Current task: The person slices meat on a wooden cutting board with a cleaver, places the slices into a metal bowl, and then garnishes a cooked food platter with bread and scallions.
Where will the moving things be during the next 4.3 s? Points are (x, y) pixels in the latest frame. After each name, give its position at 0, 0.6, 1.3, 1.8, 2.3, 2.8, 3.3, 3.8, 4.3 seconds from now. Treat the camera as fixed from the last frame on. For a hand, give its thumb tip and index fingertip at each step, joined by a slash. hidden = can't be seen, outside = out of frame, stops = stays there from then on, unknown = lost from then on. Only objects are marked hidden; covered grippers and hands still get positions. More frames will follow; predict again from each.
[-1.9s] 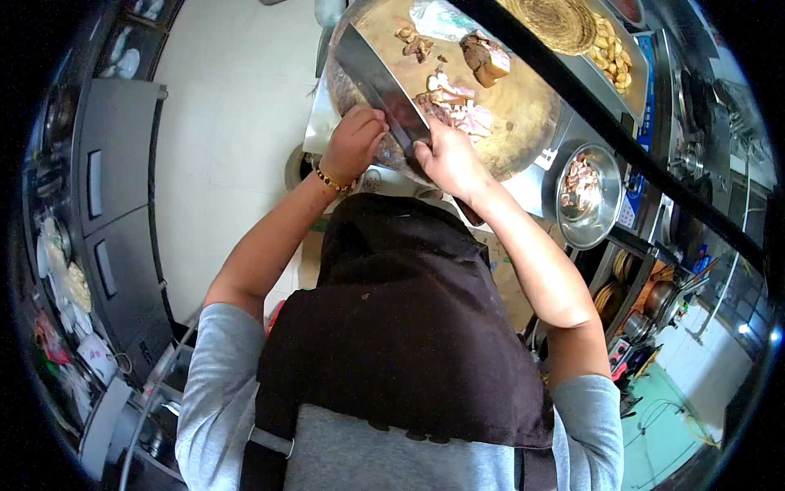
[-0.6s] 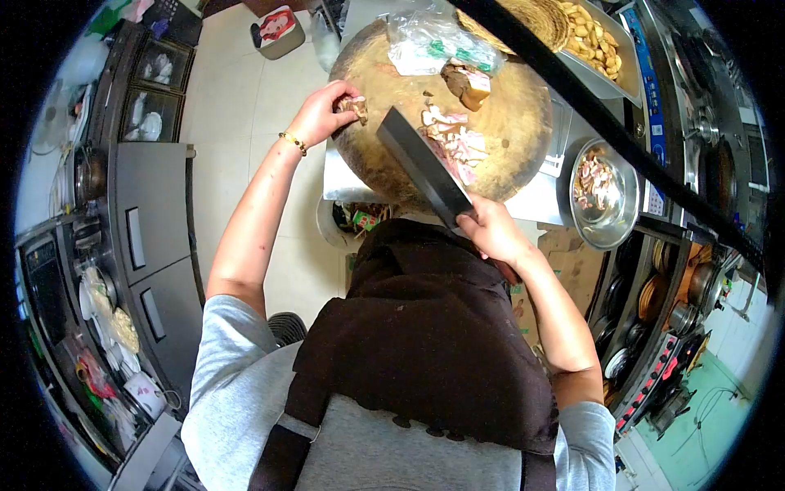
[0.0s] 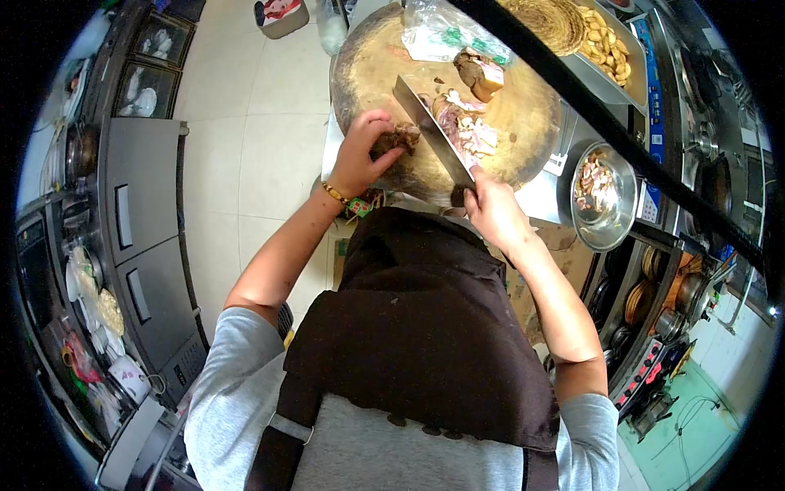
cleaver with wooden handle: (433, 131) (421, 136) (421, 130) (402, 113) (399, 121) (410, 127) (513, 122) (513, 162) (481, 152)
left hand: (396, 154)/(394, 133) (406, 147)/(402, 136) (403, 149)/(403, 139) (402, 148)/(400, 141) (402, 148)/(400, 143) (400, 151)/(401, 144) (416, 131)/(415, 114) (471, 144)/(470, 103) (487, 153)/(482, 111)
right hand: (469, 190)/(468, 173) (476, 197)/(476, 183) (471, 186)/(471, 174) (450, 165)/(445, 142) (443, 180)/(444, 157) (449, 183)/(451, 169) (510, 181)/(513, 184) (506, 211)/(509, 212) (465, 197)/(468, 198)

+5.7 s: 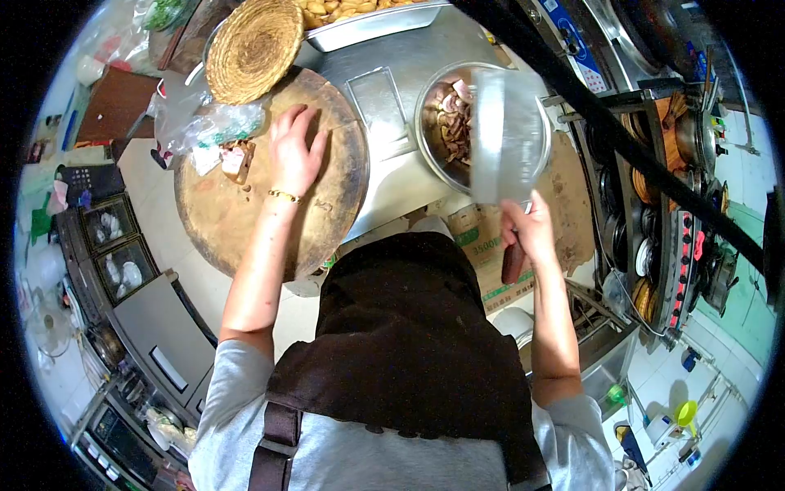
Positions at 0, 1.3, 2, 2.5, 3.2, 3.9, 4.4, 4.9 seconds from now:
cleaver with wooden handle: (503, 135) (305, 214) (566, 165) (427, 159) (270, 221) (265, 224) (259, 227) (256, 249)
large brown-skinned pork chunk: (237, 160) (237, 160) (237, 160) (223, 169) (222, 240) (248, 232) stops
left hand: (327, 132)/(319, 112) (304, 206)/(283, 191) (378, 132)/(366, 120) (222, 180)/(213, 171) (239, 252)/(222, 252) (263, 246)/(236, 225) (260, 246)/(246, 238) (262, 242)/(255, 236)
right hand: (503, 202)/(506, 200) (332, 263)/(334, 256) (552, 220)/(556, 219) (444, 228)/(448, 224) (320, 265)/(318, 255) (313, 261)/(314, 249) (314, 260)/(310, 247) (328, 280)/(320, 269)

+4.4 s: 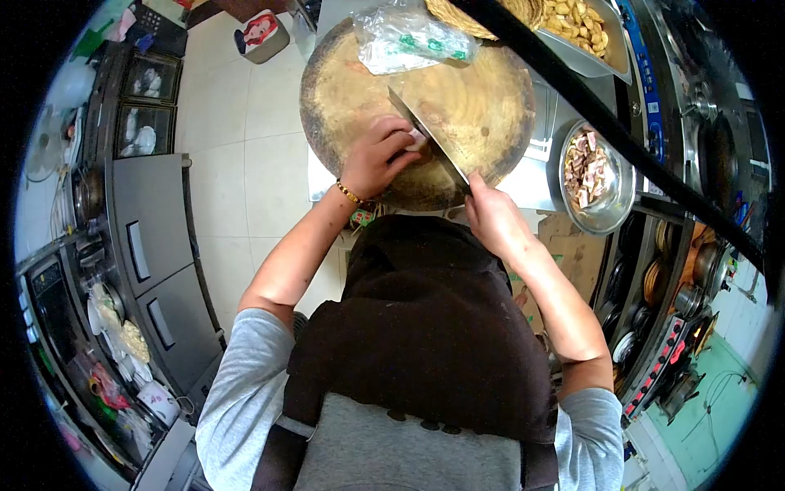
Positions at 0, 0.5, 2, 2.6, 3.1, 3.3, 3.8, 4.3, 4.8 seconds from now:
cleaver with wooden handle: (429, 137) (444, 152) (408, 133) (448, 144) (428, 133) (405, 121) (437, 130) (417, 124) (395, 114)
right hand: (471, 198)/(473, 185) (508, 220)/(506, 207) (463, 182)/(464, 174) (514, 207)/(513, 193) (479, 186)/(480, 174) (459, 176)/(460, 162) (495, 185)/(498, 173) (471, 175)/(469, 161) (445, 166)/(443, 148)

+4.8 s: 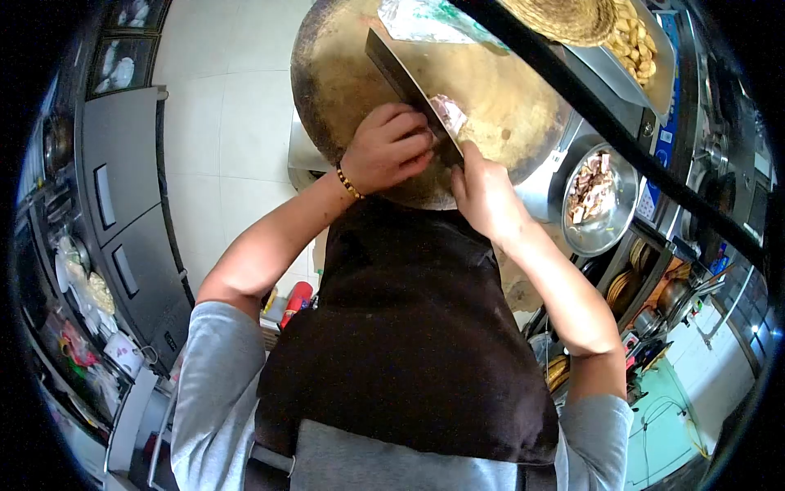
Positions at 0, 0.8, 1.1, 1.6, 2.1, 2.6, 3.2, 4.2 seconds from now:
cleaver with wooden handle: (412, 95) (437, 114) (443, 126) (416, 89) (462, 142) (435, 115) (430, 80) (472, 157)
large brown-skinned pork chunk: (432, 137) (429, 136) (430, 141) (428, 140) (428, 140) (428, 143) (422, 140) (409, 150)
left hand: (424, 157)/(428, 144) (425, 154)/(423, 143) (425, 156)/(423, 146) (424, 156)/(423, 144) (424, 154)/(423, 143) (424, 157)/(422, 143) (417, 154)/(423, 138) (396, 164)/(410, 148)
right hand: (458, 171)/(460, 150) (487, 194)/(490, 185) (485, 202)/(484, 180) (455, 165)/(460, 148) (508, 222)/(508, 206) (478, 193)/(474, 167) (457, 157)/(465, 138) (491, 224)/(485, 207)

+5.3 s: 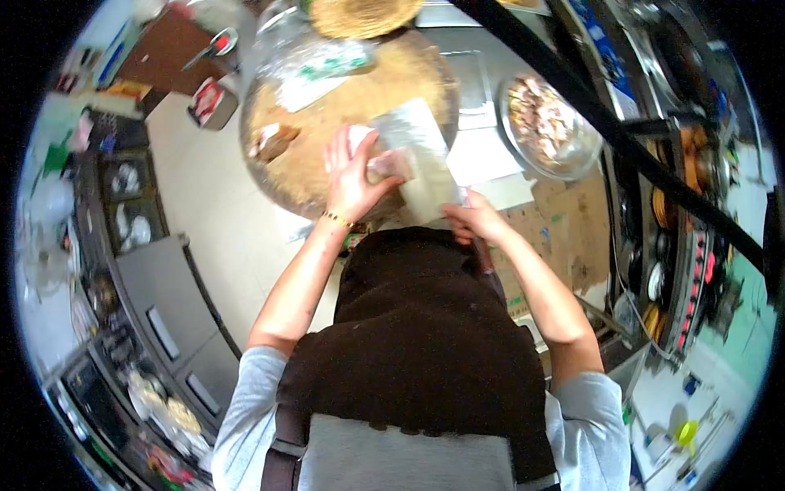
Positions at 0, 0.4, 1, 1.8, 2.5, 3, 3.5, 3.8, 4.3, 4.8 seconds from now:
cleaver with wooden handle: (418, 160) (395, 161) (623, 171) (611, 180) (585, 143) (406, 128) (372, 105) (368, 93) (378, 92) (378, 92)
large brown-skinned pork chunk: (273, 141) (273, 141) (273, 141) (273, 141) (273, 141) (284, 137) (270, 103) (280, 87) (296, 87) (296, 87)
bunch of pale pink pork slices: (378, 155) (461, 124) (555, 100) (554, 121) (532, 114) stops
left hand: (394, 178)/(375, 137) (407, 156)/(388, 124) (556, 117)/(557, 104) (537, 123)/(541, 109) (470, 88)/(471, 76) (294, 150)/(267, 119) (277, 106)/(261, 103) (285, 91)/(270, 86) (306, 118)/(297, 102) (474, 166)/(474, 160)
right hand: (444, 210)/(445, 205) (421, 205)/(425, 203) (607, 212)/(609, 210) (595, 215)/(596, 215) (570, 200)/(573, 189) (478, 179)/(456, 157) (442, 128)/(422, 116) (445, 108)/(427, 95) (542, 187)/(534, 187) (546, 154)/(542, 149)

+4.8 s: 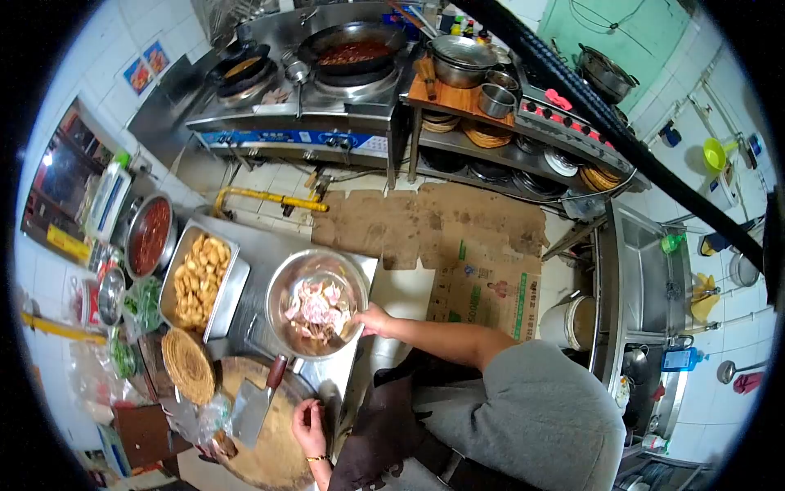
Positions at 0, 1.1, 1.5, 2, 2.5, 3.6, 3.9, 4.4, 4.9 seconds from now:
round steel mixing bowl: (316, 303) (359, 329) (328, 307) (317, 308) hidden (319, 306) stops
left hand: (312, 406)/(311, 401) (342, 378)/(346, 371) (339, 353)/(342, 345) (350, 336)/(364, 332) (399, 199)/(403, 207) (474, 265)/(474, 267) (371, 295)/(364, 297) (270, 355)/(264, 355) (226, 320)/(231, 324)
right hand: (347, 319)/(349, 310) (404, 352)/(397, 344) (430, 305)/(420, 303) (533, 175)/(532, 176) (527, 112)/(535, 110) (505, 151)/(504, 154) (476, 164)/(474, 165) (498, 194)/(498, 195) (496, 207)/(496, 209)

